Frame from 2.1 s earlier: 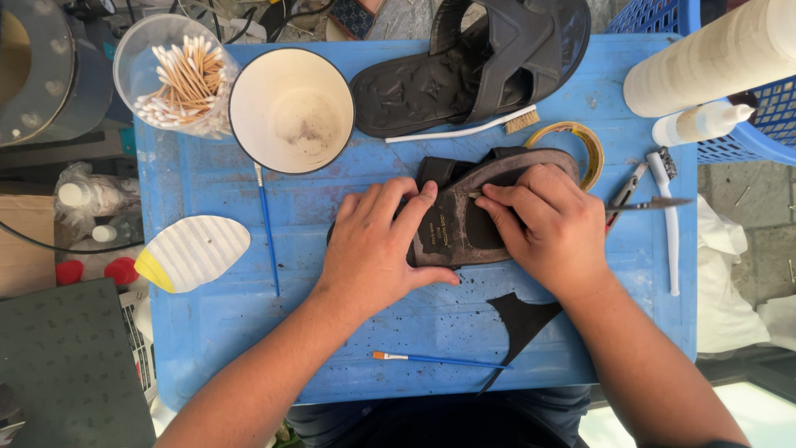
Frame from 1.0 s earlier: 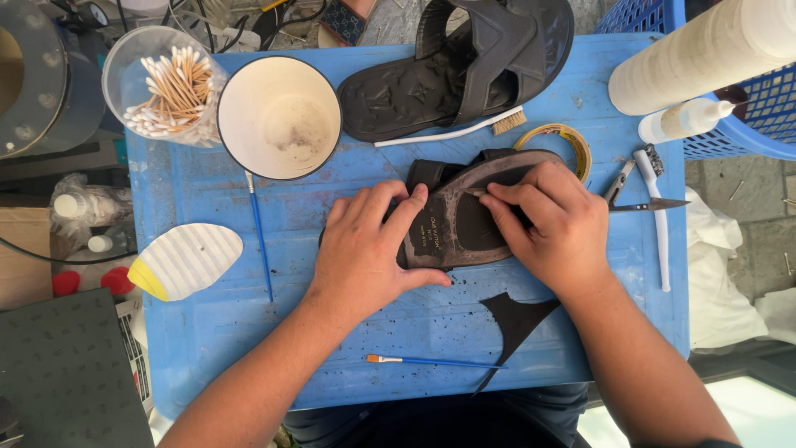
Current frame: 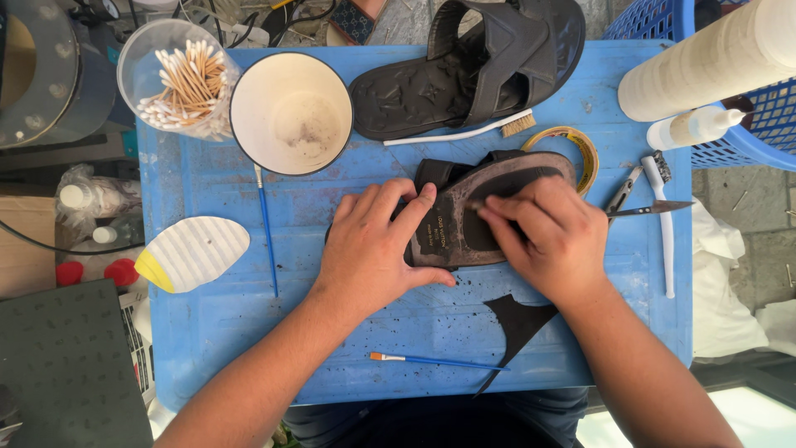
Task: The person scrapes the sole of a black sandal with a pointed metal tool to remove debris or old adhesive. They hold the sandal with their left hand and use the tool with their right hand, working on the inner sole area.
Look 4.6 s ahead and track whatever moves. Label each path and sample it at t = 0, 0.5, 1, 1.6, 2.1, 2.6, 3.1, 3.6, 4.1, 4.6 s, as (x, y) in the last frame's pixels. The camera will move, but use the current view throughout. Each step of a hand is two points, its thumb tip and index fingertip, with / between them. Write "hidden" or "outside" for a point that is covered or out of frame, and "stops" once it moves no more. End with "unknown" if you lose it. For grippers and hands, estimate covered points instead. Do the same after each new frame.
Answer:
long pointed metal scraper tool: (585, 210) (585, 205) (592, 202) (600, 204) (578, 197) (617, 254) (596, 239) (593, 245) (586, 260) (585, 260)
left hand: (448, 291)/(430, 189) (449, 290)/(430, 190) (463, 288)/(452, 186) (490, 318)/(468, 308) (462, 195)/(455, 189) (471, 229)/(467, 221) (447, 281)/(438, 187) (437, 280)/(445, 188) stops
right hand: (482, 213)/(495, 205) (486, 203)/(498, 195) (517, 185)/(531, 169) (550, 197)/(571, 186) (521, 229)/(541, 220) (514, 263)/(503, 211) (489, 228)/(496, 216) (490, 227)/(499, 217) (483, 225)/(504, 223) (482, 222)/(503, 222)

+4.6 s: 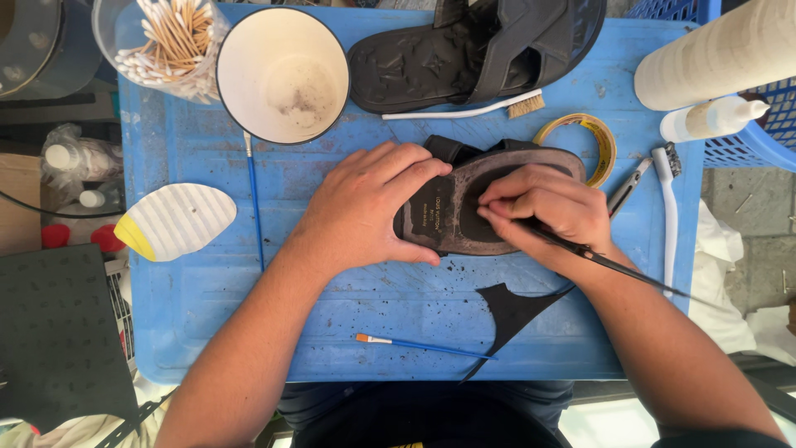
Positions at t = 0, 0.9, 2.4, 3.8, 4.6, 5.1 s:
right hand: (483, 209)/(506, 210) (484, 199)/(506, 201) (481, 201)/(490, 185) (481, 210)/(482, 189) (483, 233)/(481, 211) (481, 230)/(481, 209)

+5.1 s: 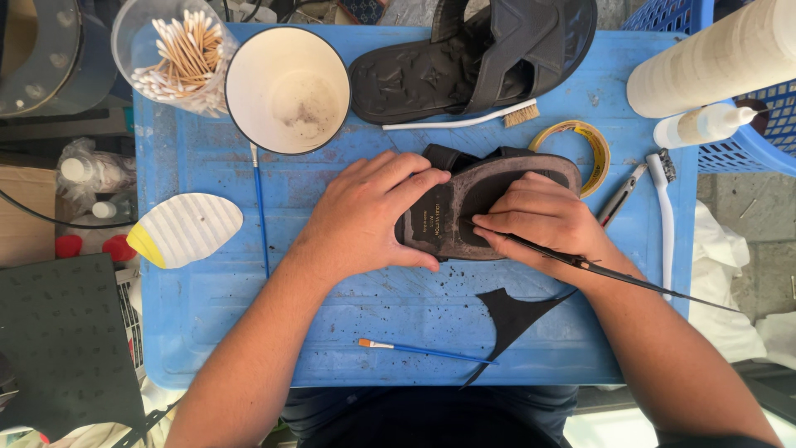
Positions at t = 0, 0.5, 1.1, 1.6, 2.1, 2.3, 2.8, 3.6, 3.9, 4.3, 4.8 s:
long pointed metal scraper tool: (587, 265) (585, 263) (582, 263) (581, 266) (582, 268) (580, 269) (582, 271) (578, 273) (578, 275) (575, 285) (573, 281)
right hand: (479, 235)/(478, 215) (478, 235)/(475, 214) (474, 240)/(473, 219) (477, 245)/(473, 223) (476, 246)/(473, 224) (475, 247)/(471, 227) (477, 245)/(473, 225) (474, 255)/(470, 233) stops

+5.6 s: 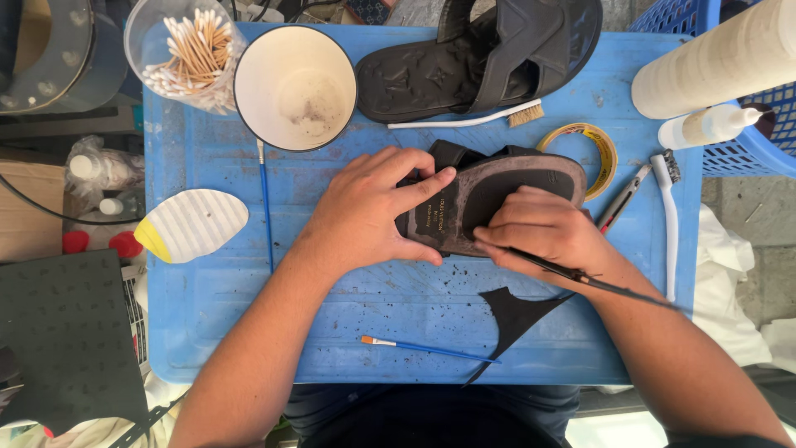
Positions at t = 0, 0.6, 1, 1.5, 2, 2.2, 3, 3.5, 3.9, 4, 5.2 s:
long pointed metal scraper tool: (582, 276) (585, 272) (588, 271) (590, 280) (588, 275) (586, 271) (589, 267) (602, 250) (598, 253) (595, 242) (589, 231)
left hand: (431, 267)/(454, 175) (431, 266)/(454, 174) (430, 267)/(455, 174) (432, 267)/(457, 175) (431, 267)/(454, 175) (430, 265)/(453, 174) (436, 263)/(454, 170) (444, 265)/(460, 226) (451, 269)/(442, 177) (447, 272)/(447, 162) (429, 269)/(451, 170)
right hand: (482, 254)/(480, 235) (480, 255)/(478, 235) (484, 256)/(481, 237) (484, 254)/(484, 238) (481, 250)/(483, 236) (480, 249)/(483, 235) (483, 245)/(482, 230) (499, 216)/(504, 199) (496, 211)/(496, 189) (490, 211)/(491, 190) (480, 203)/(483, 187)

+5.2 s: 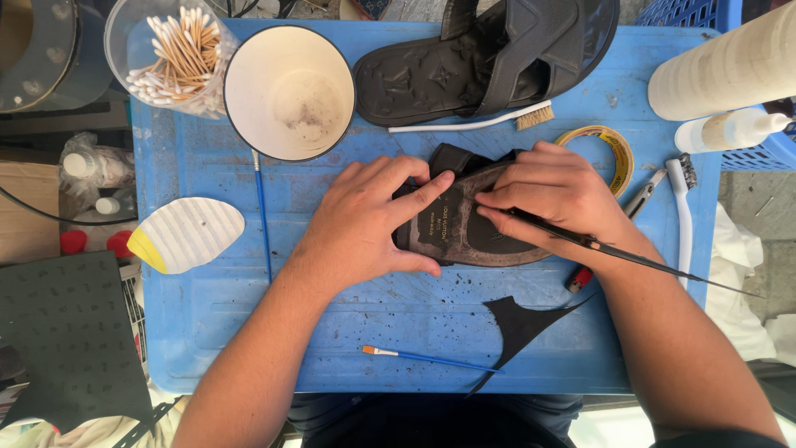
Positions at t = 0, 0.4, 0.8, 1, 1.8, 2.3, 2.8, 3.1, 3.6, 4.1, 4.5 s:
long pointed metal scraper tool: (597, 245) (598, 238) (592, 243) (596, 239) (593, 243) (592, 240) (595, 253) (596, 262) stops
right hand: (484, 214)/(487, 198) (483, 215)/(485, 199) (483, 214)/(482, 197) (481, 222)/(481, 204) (481, 218)/(481, 199) (485, 212)/(482, 193) (482, 234)/(484, 220) (483, 230)/(487, 215) (479, 243)/(483, 226) stops

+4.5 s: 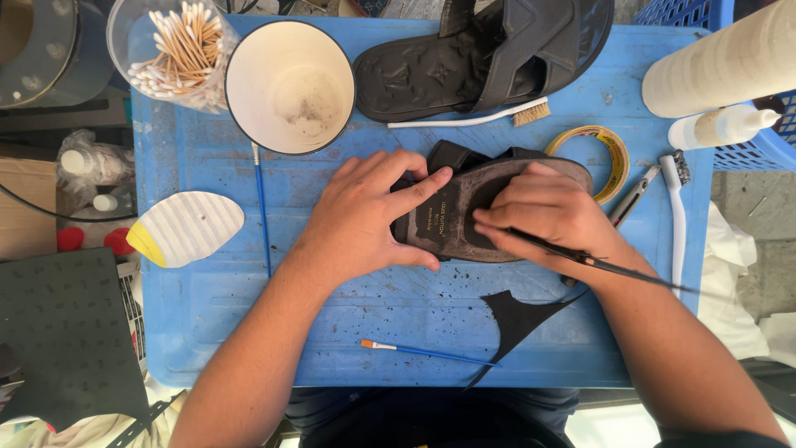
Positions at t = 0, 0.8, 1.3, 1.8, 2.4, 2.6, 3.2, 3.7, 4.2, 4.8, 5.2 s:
long pointed metal scraper tool: (591, 260) (592, 274) (591, 275) (589, 278) (596, 278) (594, 268) (550, 251) (541, 240) (585, 256) (590, 261) (574, 285)
left hand: (429, 274)/(452, 175) (428, 277)/(451, 176) (429, 278)/(451, 177) (430, 277)/(453, 177) (432, 273)/(454, 176) (453, 270)/(472, 188) (469, 284)/(446, 270) (459, 271)/(452, 243) (423, 214)/(423, 179) (418, 260)/(418, 166) (417, 266)/(425, 169)
right hand: (482, 236)/(483, 219) (478, 253)/(477, 231) (480, 259)/(478, 240) (482, 261)/(478, 239) (487, 242)/(490, 226) (501, 206)/(520, 194) (507, 194)/(513, 168) (553, 184)/(522, 163) (573, 182)/(577, 146) (589, 217)/(606, 203) (576, 249)/(563, 228)

